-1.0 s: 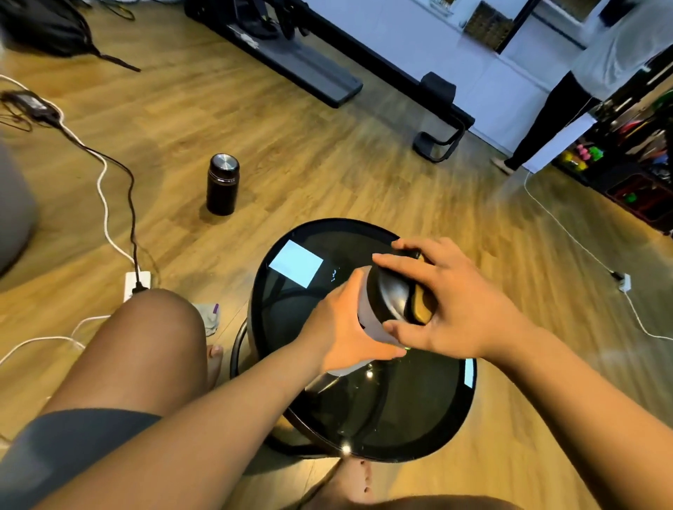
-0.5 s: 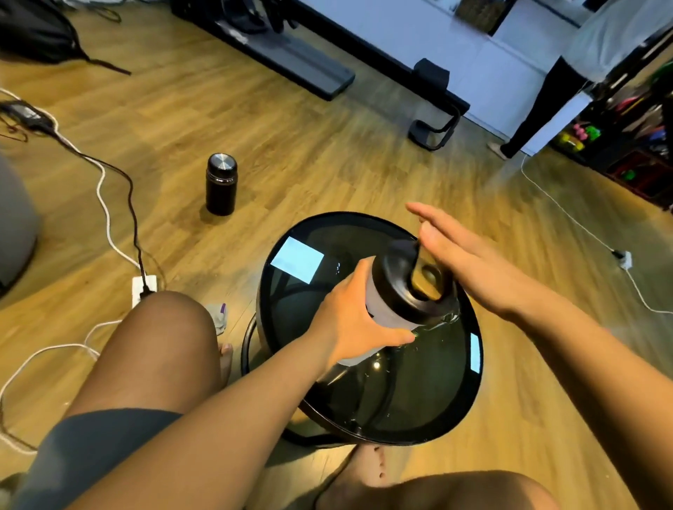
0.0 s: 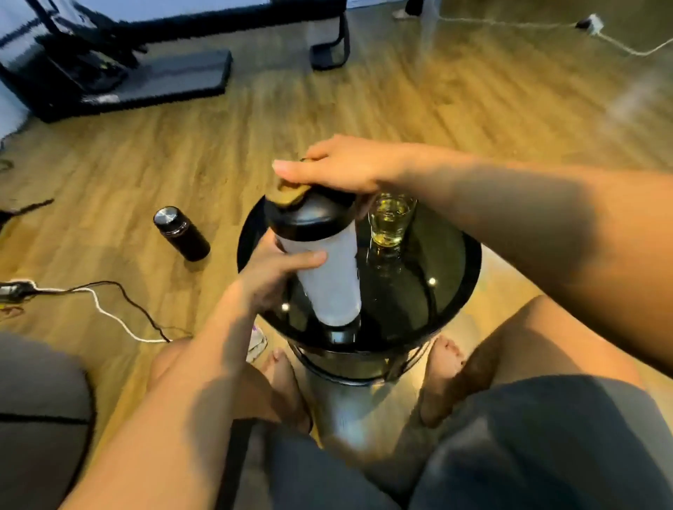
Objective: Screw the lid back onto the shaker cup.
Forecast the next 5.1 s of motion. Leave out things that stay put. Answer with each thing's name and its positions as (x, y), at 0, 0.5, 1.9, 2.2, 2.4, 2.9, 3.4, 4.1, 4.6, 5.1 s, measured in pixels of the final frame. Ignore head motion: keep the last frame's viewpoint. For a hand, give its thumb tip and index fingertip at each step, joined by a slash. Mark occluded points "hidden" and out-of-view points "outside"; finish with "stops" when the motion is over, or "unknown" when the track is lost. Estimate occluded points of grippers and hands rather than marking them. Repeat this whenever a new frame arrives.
translucent white shaker cup: (328, 273) (332, 248) (316, 271) (320, 253) (322, 250) (332, 253) (325, 255) (326, 250) (323, 255) (335, 258)
black shaker lid with gold flip cap: (310, 205) (324, 142) (299, 212) (303, 196) (306, 194) (315, 201) (308, 198) (319, 196) (308, 200) (318, 201)
left hand: (334, 255)/(321, 221) (347, 196)/(321, 175) (343, 258)/(317, 194) (358, 226)/(295, 191) (359, 235)/(300, 189) (364, 229)/(294, 188) (355, 233)/(304, 192) (371, 220)/(293, 216) (368, 224)/(292, 200) (364, 235)/(302, 206)
right hand: (271, 155)/(300, 184) (302, 94)/(299, 95) (309, 250)/(266, 206) (287, 222)/(272, 178) (302, 233)/(271, 190) (285, 227)/(291, 176) (315, 241)/(268, 186) (275, 209)/(300, 174) (284, 235)/(276, 188) (292, 240)/(284, 189)

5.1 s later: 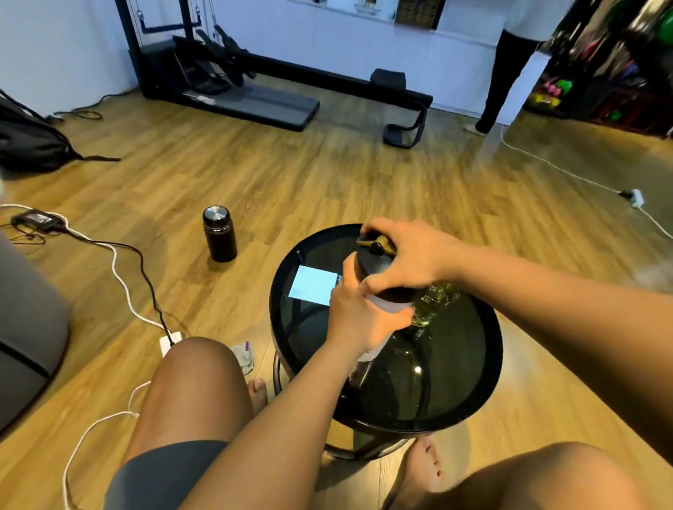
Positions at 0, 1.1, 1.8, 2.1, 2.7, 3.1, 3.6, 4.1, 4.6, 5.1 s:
translucent white shaker cup: (376, 319) (366, 309) (364, 318) (367, 319) (368, 321) stops
black shaker lid with gold flip cap: (389, 265) (389, 256) (375, 265) (379, 265) (386, 271) stops
left hand: (413, 310)/(364, 260) (399, 319)/(371, 253) stops
right hand: (356, 289)/(360, 242) (370, 282)/(354, 226) (362, 289)/(344, 236) (363, 292)/(346, 242) (369, 225)/(401, 261) (364, 217)/(404, 252) (376, 284)/(365, 227) (352, 265)/(392, 252) (353, 273)/(355, 242) (358, 276)/(367, 245)

